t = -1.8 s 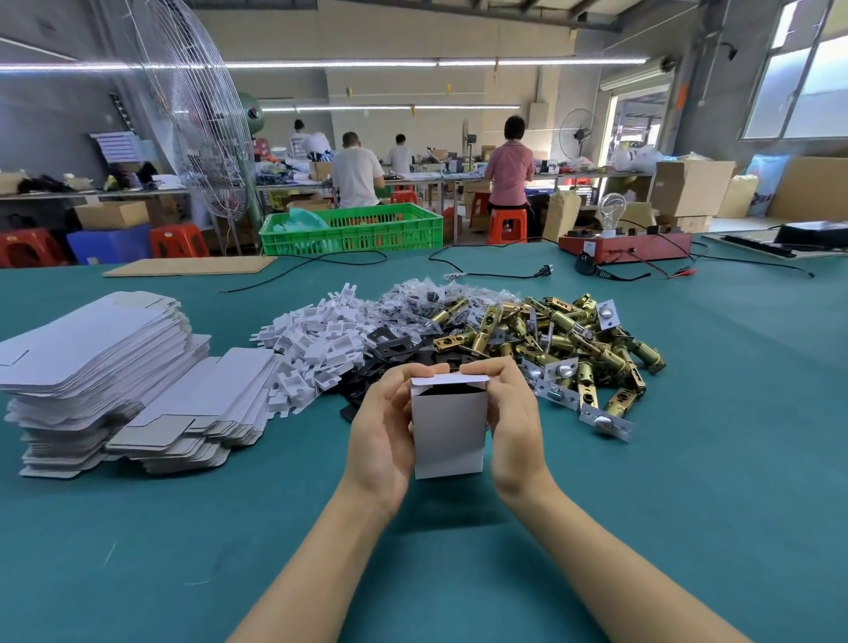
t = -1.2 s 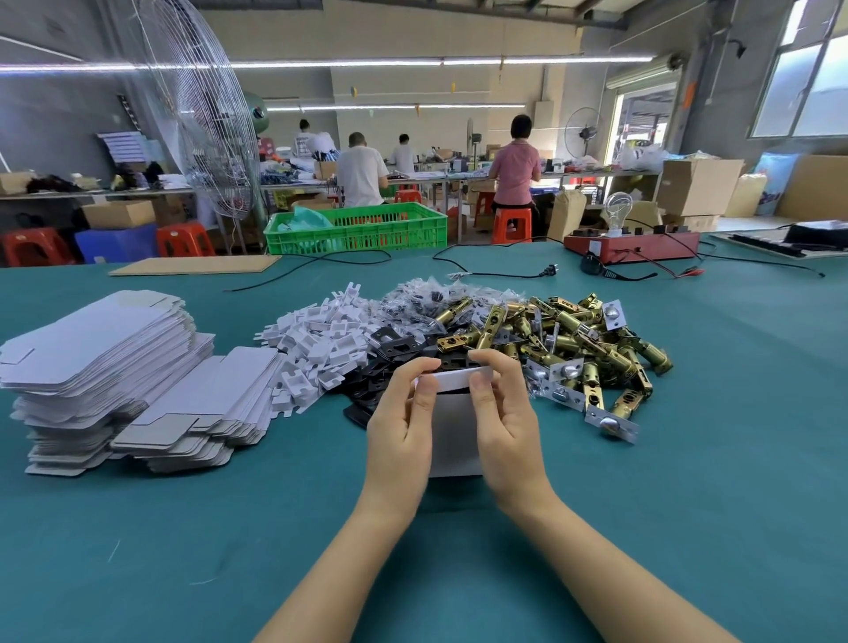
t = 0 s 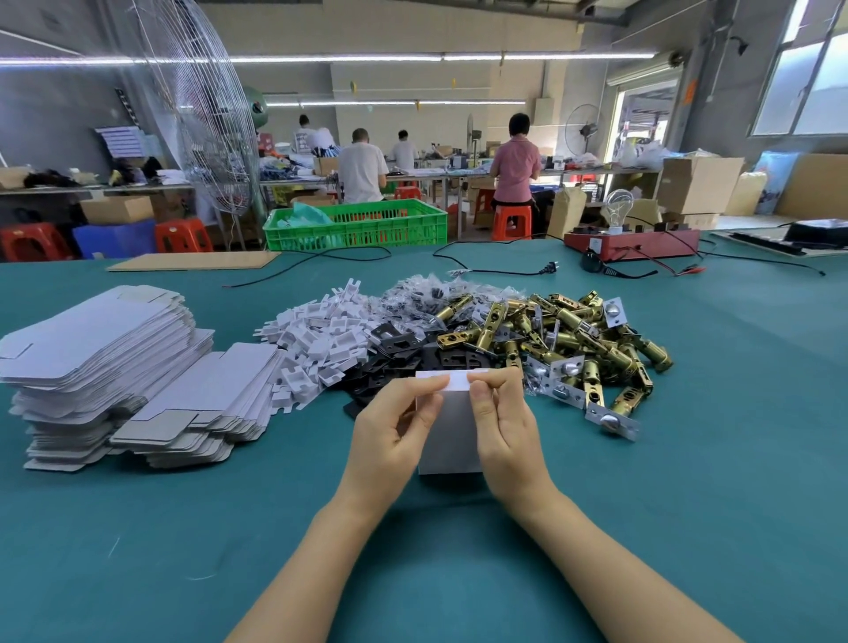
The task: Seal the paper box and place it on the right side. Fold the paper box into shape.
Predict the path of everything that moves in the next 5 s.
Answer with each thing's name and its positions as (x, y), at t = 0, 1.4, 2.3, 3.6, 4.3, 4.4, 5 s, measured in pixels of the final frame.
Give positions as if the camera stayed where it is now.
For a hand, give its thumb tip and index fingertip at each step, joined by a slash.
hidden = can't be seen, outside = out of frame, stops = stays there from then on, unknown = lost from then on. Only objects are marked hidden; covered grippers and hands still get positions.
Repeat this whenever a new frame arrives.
white paper box: (449, 424) (701, 423) (730, 439) stops
white paper box: (82, 331) (82, 331) (82, 331) (358, 353) (430, 404) (434, 405) (512, 378)
left hand: (438, 397)/(452, 381) (428, 387)/(446, 409) (426, 403)/(437, 404) (319, 346)/(328, 383) (412, 412)/(410, 393) (433, 419)/(422, 394) (455, 423)/(478, 401)
right hand: (475, 384)/(467, 387) (663, 435)/(702, 386) (573, 402)/(578, 413) (569, 404)/(568, 418) (467, 417)/(466, 400) (467, 423)/(474, 402) (500, 367)/(534, 330)

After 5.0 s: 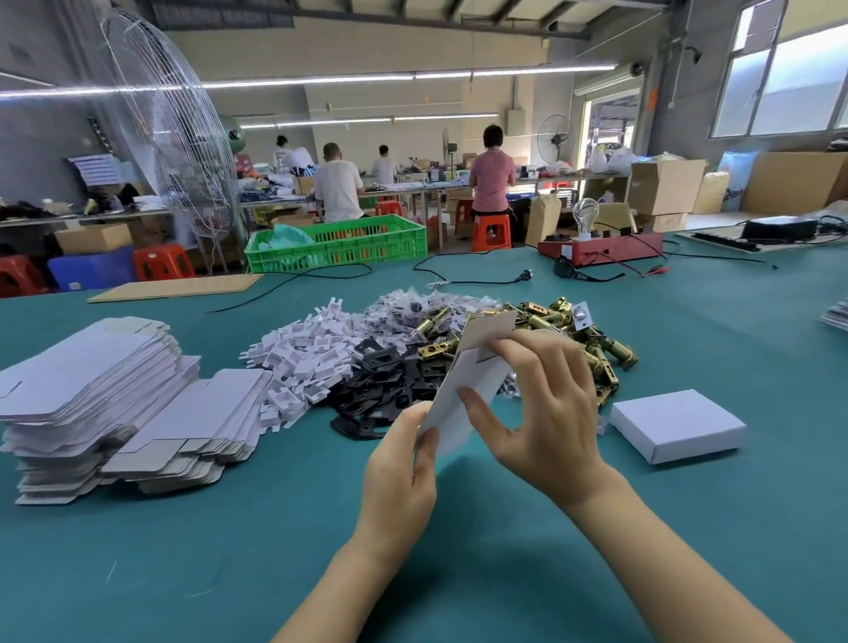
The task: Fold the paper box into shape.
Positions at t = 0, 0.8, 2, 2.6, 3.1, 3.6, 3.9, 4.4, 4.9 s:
white paper box: (464, 384) (431, 404) (439, 427) (435, 409) (453, 418) (457, 423) (471, 429) (465, 430) (460, 431)
left hand: (433, 429)/(451, 407) (406, 412)/(418, 393) (465, 443)/(415, 382) (438, 417)/(418, 389) (455, 405)/(450, 382) (451, 401)/(455, 390) (475, 422)/(456, 365) (463, 417)/(456, 361) (456, 413)/(455, 366)
right hand: (468, 375)/(496, 340) (461, 424)/(445, 396) (442, 424)/(486, 437) (450, 417)/(445, 407) (492, 371)/(483, 378) (492, 376)/(484, 409) (514, 367)/(500, 395) (512, 370)/(506, 372) (511, 340)/(461, 350)

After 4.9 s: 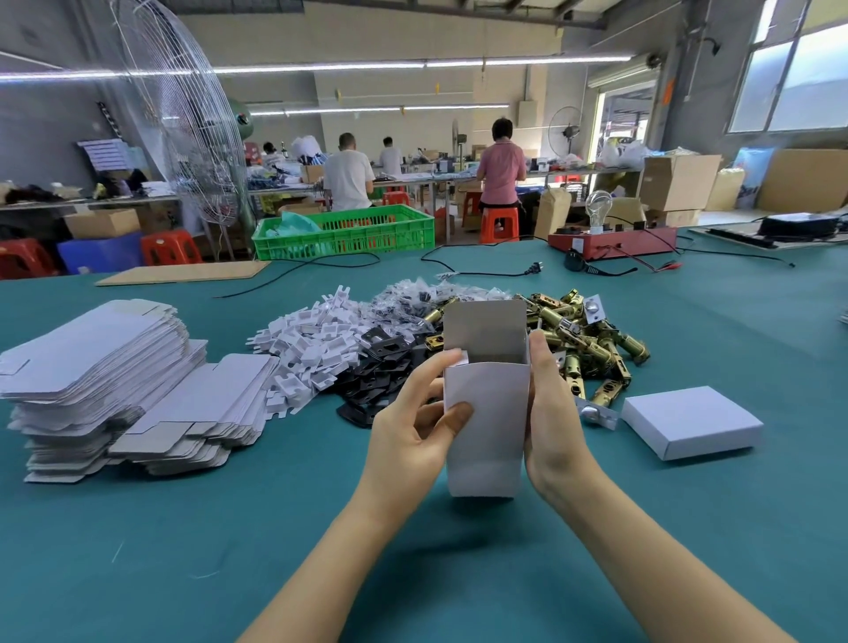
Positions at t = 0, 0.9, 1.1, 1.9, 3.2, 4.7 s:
white paper box: (486, 414) (485, 423) (485, 423) (491, 432) (484, 431) (480, 438)
left hand: (466, 403)/(468, 354) (469, 374)/(473, 355) (466, 380)/(475, 358) (467, 371)/(476, 368) (472, 348)/(476, 356) (452, 350)/(465, 346)
right hand: (527, 328)/(473, 339) (520, 333)/(500, 333) (506, 336)/(499, 334) (528, 320)/(507, 357) (506, 356)/(475, 358) (493, 343)/(479, 340)

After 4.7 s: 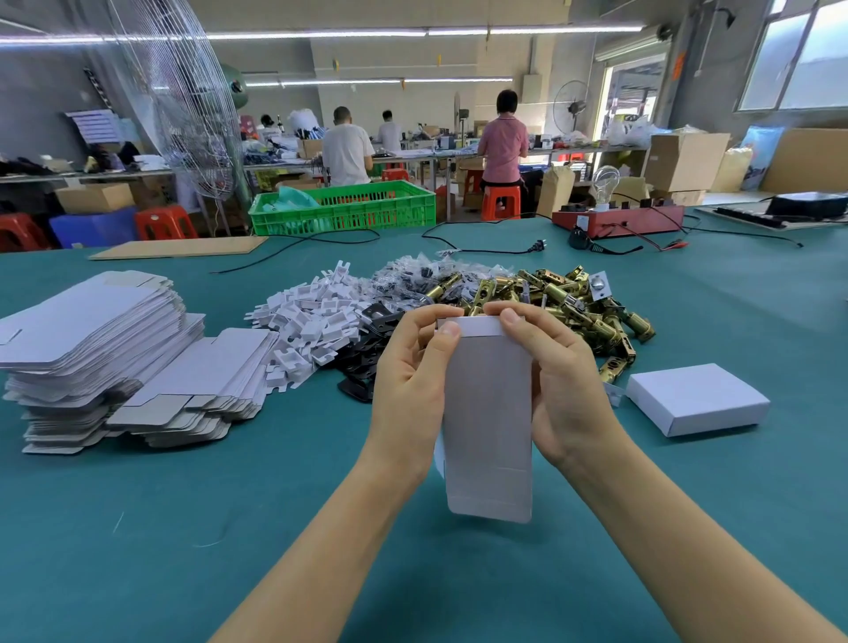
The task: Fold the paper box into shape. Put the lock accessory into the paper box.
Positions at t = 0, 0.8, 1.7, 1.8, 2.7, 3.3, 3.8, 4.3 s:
white paper box: (486, 411) (487, 417) (476, 425) (476, 429) (470, 362) (463, 381) (451, 390) (450, 390)
left hand: (459, 321)/(472, 316) (466, 332)/(474, 326) (441, 329)/(460, 335) (444, 330)/(462, 343) (457, 389)/(461, 367) (451, 391)/(444, 362) (462, 416)/(450, 376) (457, 411)/(448, 374)
right hand: (501, 314)/(487, 311) (498, 317)/(486, 315) (489, 326)/(475, 332) (490, 327)/(480, 337) (521, 359)/(514, 312) (475, 375)/(469, 335) (465, 383)/(458, 345) (600, 334)/(596, 329)

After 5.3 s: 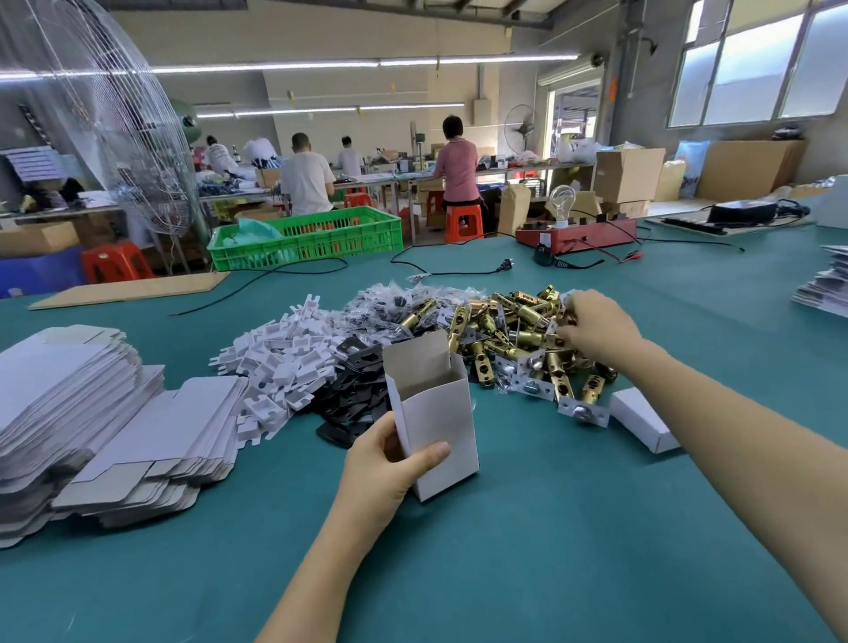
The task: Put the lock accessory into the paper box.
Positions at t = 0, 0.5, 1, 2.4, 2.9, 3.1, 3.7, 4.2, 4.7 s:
white paper box: (436, 426) (436, 425) (451, 432) (453, 432) (451, 432) (452, 429) (451, 429) (456, 430) (459, 425)
brass door latch: (567, 314) (538, 334) (457, 348) hidden hidden hidden hidden hidden hidden
left hand: (447, 448)/(434, 412) (451, 449)/(435, 412) (459, 456)/(448, 437) (463, 448)/(439, 435) (459, 452)/(446, 430) (453, 453)/(445, 428) (458, 453)/(447, 415) (293, 398)/(302, 393) (252, 422)/(265, 422)
right hand: (560, 324)/(571, 317) (540, 306)/(543, 309) (463, 298)/(488, 289) (465, 361)/(471, 357) (445, 368)/(462, 369) (462, 351)/(468, 365) (463, 425)/(444, 392) (470, 456)/(444, 424) (478, 456)/(454, 423)

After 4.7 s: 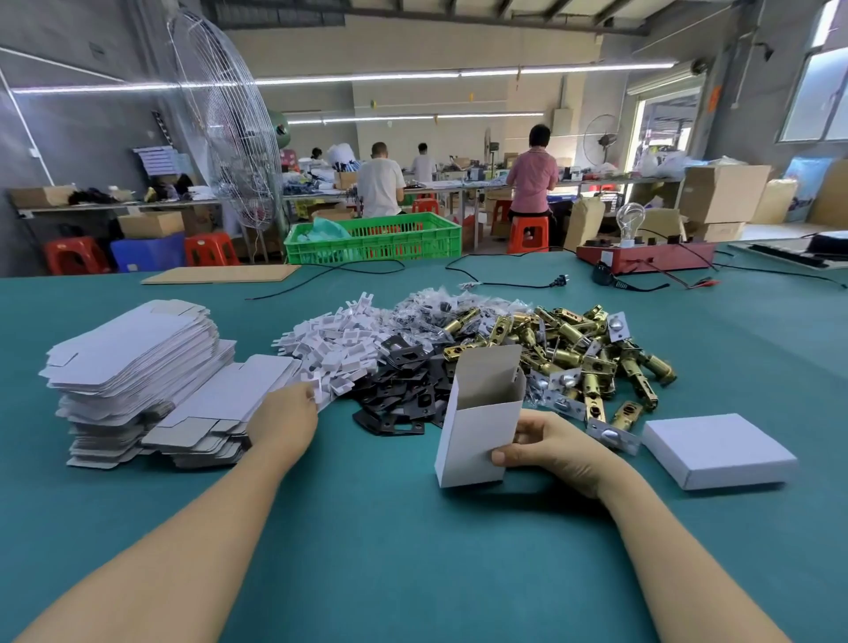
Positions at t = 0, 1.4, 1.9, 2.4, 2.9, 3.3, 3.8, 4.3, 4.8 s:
small white plastic piece: (318, 391) (466, 379) hidden hidden hidden hidden hidden hidden hidden
black strike plate: hidden hidden hidden hidden hidden (372, 403) (375, 402) (404, 362) (446, 299)
left hand: (299, 400)/(310, 401) (422, 378)/(454, 371) (444, 377)/(462, 376) (369, 343)/(386, 345) (389, 411)/(378, 384) (378, 409)/(382, 398) (353, 385)/(366, 381) (383, 356)/(391, 341) (422, 303)/(427, 293)
right hand: (492, 459)/(474, 425) (481, 452)/(469, 424) (482, 452)/(470, 425) (484, 454)/(469, 425) (483, 452)/(467, 423) (485, 454)/(468, 424) (485, 452)/(469, 424) (484, 453)/(468, 424) (499, 329)/(501, 281)

